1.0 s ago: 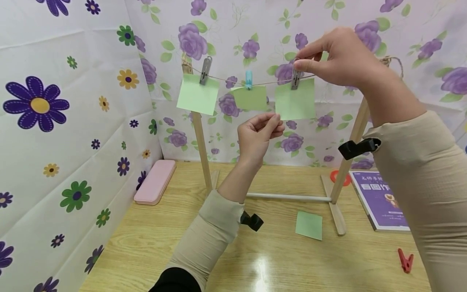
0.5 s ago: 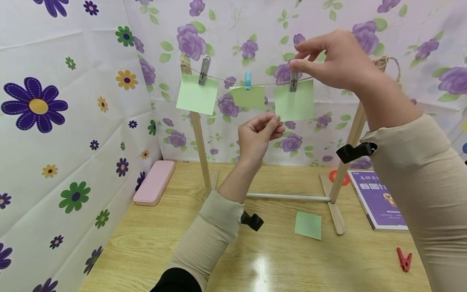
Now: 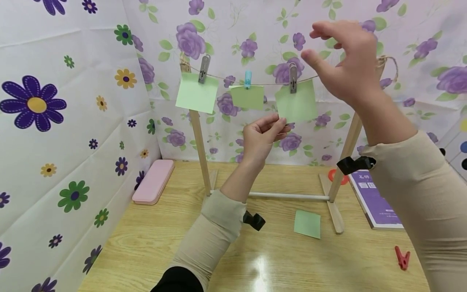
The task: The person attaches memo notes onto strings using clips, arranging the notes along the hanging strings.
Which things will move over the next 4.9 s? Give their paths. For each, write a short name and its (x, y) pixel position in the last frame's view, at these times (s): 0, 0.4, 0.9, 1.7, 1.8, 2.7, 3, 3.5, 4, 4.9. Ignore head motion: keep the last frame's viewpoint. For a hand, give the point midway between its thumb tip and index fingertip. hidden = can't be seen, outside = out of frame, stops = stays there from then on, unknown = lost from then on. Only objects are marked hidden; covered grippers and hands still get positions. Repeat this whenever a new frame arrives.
green memo note: (307, 224) (307, 224) (307, 224) (307, 224) (307, 224) (307, 224) (307, 224) (305, 225) (304, 225) (302, 199)
red clothespin: (403, 259) (403, 259) (403, 259) (403, 259) (403, 259) (403, 259) (391, 257) (375, 248) (371, 245) (380, 207)
left hand: (280, 119) (281, 118) (271, 131) (263, 183) (262, 187) (286, 211) (294, 214) (289, 224) (287, 225) (285, 196)
right hand: (303, 43) (324, 74) (337, 121) (347, 193) (351, 199) (379, 234) (380, 244) (372, 245) (369, 246) (376, 202)

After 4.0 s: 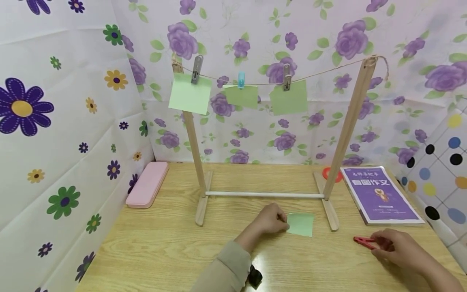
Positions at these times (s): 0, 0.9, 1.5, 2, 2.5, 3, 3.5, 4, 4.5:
green memo note: (300, 224) (297, 199) (306, 176) (322, 159) (323, 138) (332, 123) (333, 113) (337, 102) (336, 96)
red clothespin: (366, 242) (373, 204) (376, 164) (382, 117) (386, 70) (375, 45) (357, 54) (353, 56) (352, 62)
left hand: (283, 224) (281, 195) (289, 178) (301, 162) (303, 147) (308, 135) (311, 126) (314, 118) (315, 112)
right hand: (364, 243) (370, 199) (375, 165) (381, 115) (387, 66) (373, 39) (359, 42) (354, 41) (351, 47)

